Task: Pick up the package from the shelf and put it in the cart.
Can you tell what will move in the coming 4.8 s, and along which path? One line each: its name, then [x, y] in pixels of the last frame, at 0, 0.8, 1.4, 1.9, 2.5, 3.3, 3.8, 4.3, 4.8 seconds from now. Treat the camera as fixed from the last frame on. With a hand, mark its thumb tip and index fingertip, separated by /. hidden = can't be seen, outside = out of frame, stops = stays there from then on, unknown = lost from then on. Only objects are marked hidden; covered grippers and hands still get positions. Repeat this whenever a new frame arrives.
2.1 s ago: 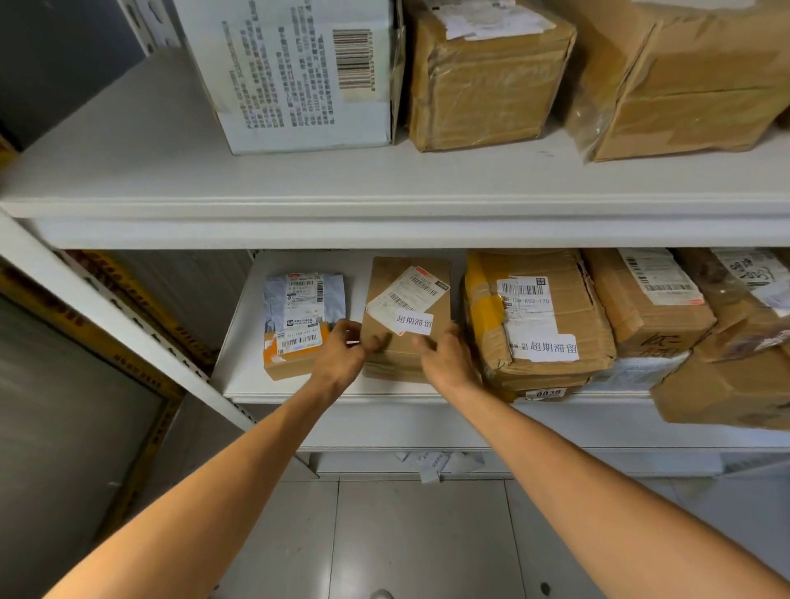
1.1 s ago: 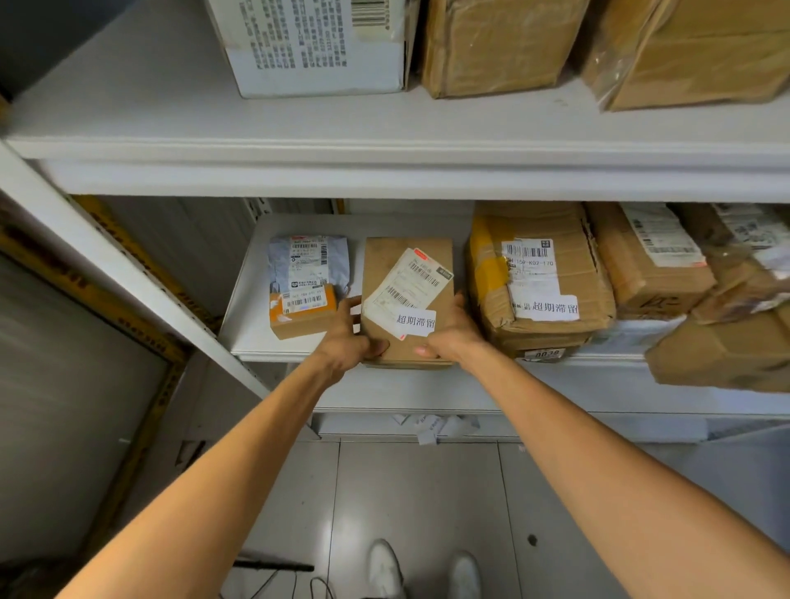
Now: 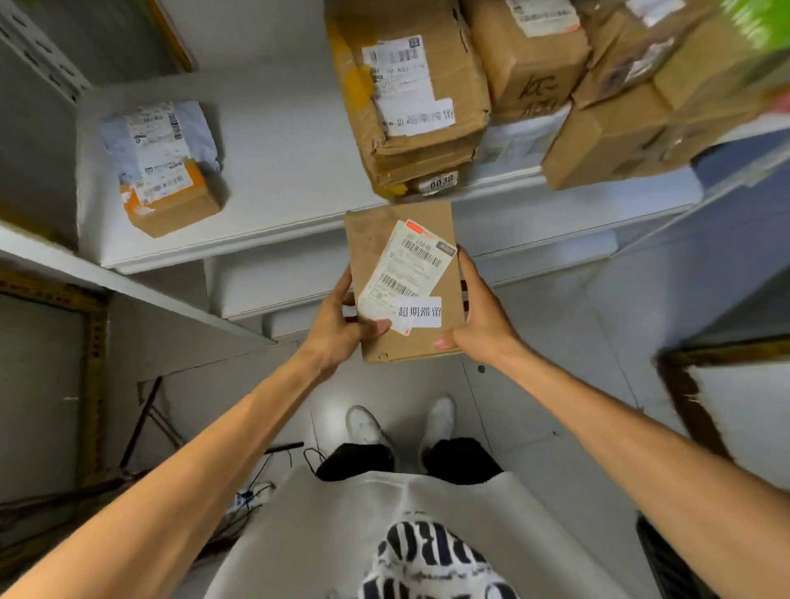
flat brown box with slanted label: [405, 282] outside outside outside outside outside outside outside outside
left hand: [386, 326]/[360, 267] outside outside outside outside outside outside outside outside
right hand: [431, 346]/[449, 243] outside outside outside outside outside outside outside outside

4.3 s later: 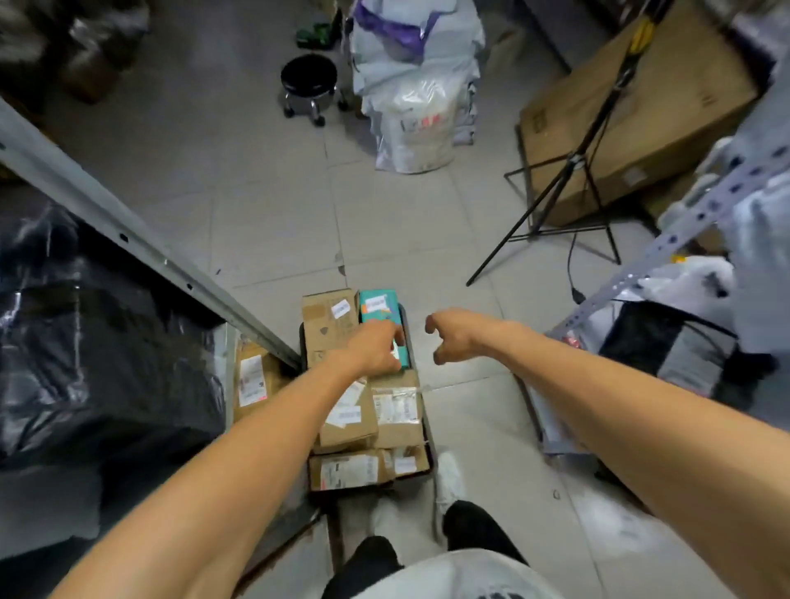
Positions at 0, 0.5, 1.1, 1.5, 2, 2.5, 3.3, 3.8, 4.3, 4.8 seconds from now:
left hand: [395, 362]/[398, 342] [516, 417]/[527, 392] outside unknown
right hand: [430, 354]/[428, 330] [566, 455]/[572, 415] outside unknown

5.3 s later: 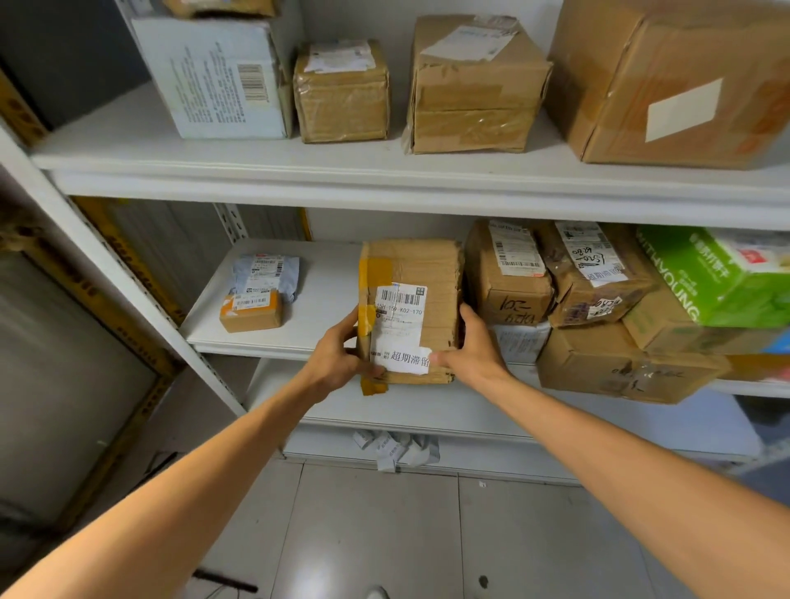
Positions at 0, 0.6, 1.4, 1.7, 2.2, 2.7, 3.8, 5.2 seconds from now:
worn cardboard box with yellow tape: [410, 312] [433, 382] [704, 565] outside hidden hidden outside outside
left hand: [382, 375]/[380, 311] [415, 451]/[406, 387] [635, 591]/[651, 500] outside outside unknown
right hand: [427, 361]/[451, 309] [460, 439]/[478, 385] outside outside unknown

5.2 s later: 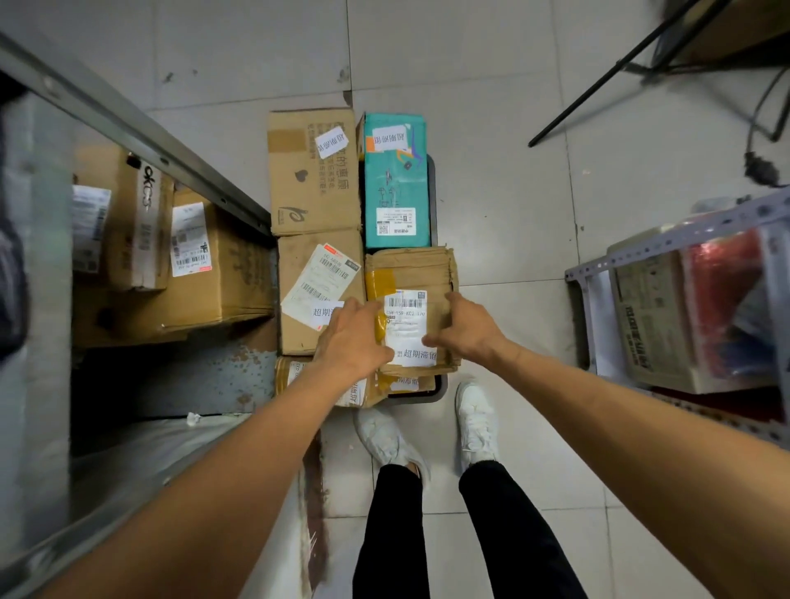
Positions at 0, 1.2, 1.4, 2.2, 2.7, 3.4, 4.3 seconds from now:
worn cardboard box with yellow tape: [411, 310] outside outside hidden hidden hidden hidden

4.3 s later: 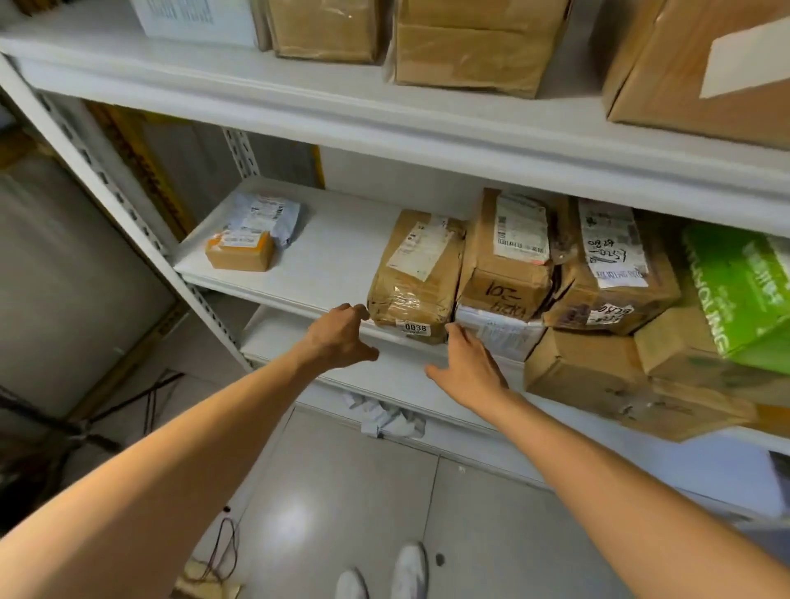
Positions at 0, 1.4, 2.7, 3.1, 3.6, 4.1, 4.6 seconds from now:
tape-wrapped brown box labelled 0038: [417, 274] [403, 287] [359, 306] [344, 272] [365, 284] [326, 279] [330, 254]
left hand: [379, 352]/[367, 311] [378, 284]/[359, 282] [328, 336]/[316, 301] [297, 311]/[279, 261] [325, 302]/[308, 262] [271, 263]/[288, 263] [252, 221]/[279, 239]
right hand: [426, 362]/[447, 317] [395, 304]/[426, 307] [368, 332]/[399, 279] [364, 313]/[381, 260] [397, 319]/[394, 285] [355, 284]/[370, 229] [379, 201]/[356, 223]

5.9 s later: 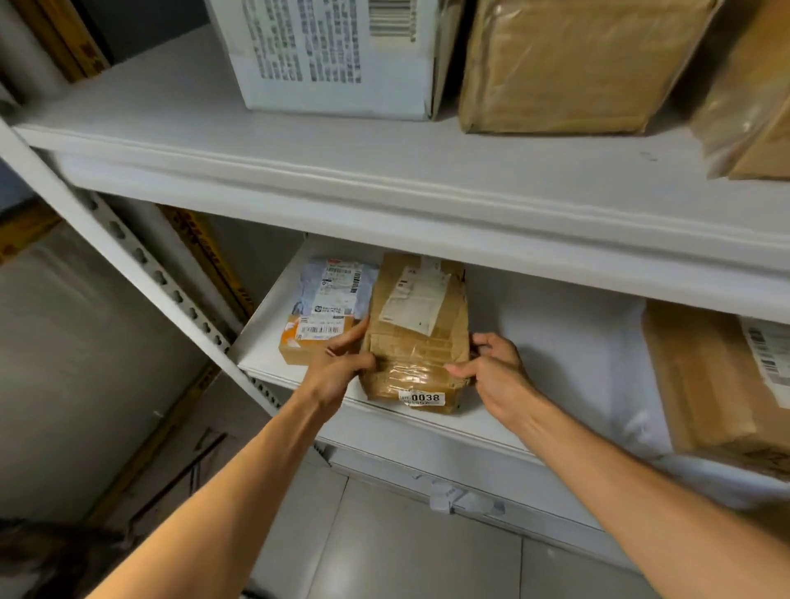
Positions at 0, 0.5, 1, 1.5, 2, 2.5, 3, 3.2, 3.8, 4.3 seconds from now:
small brown box with black handwriting: [728, 389] [728, 389] [728, 389] [728, 389] [728, 389] [737, 380] [734, 389] [727, 411] [718, 422] [696, 446]
left hand: [369, 375]/[373, 325] [380, 378]/[367, 334] [474, 415]/[469, 373] [692, 486]/[681, 413] [728, 486]/[701, 410] outside/[715, 360] [779, 451]/[710, 397] [750, 489]/[675, 390] [778, 490]/[706, 393] [754, 537]/[713, 443]
right hand: [446, 376]/[458, 344] [440, 377]/[450, 354] [586, 432]/[606, 408] outside outside outside outside outside outside outside

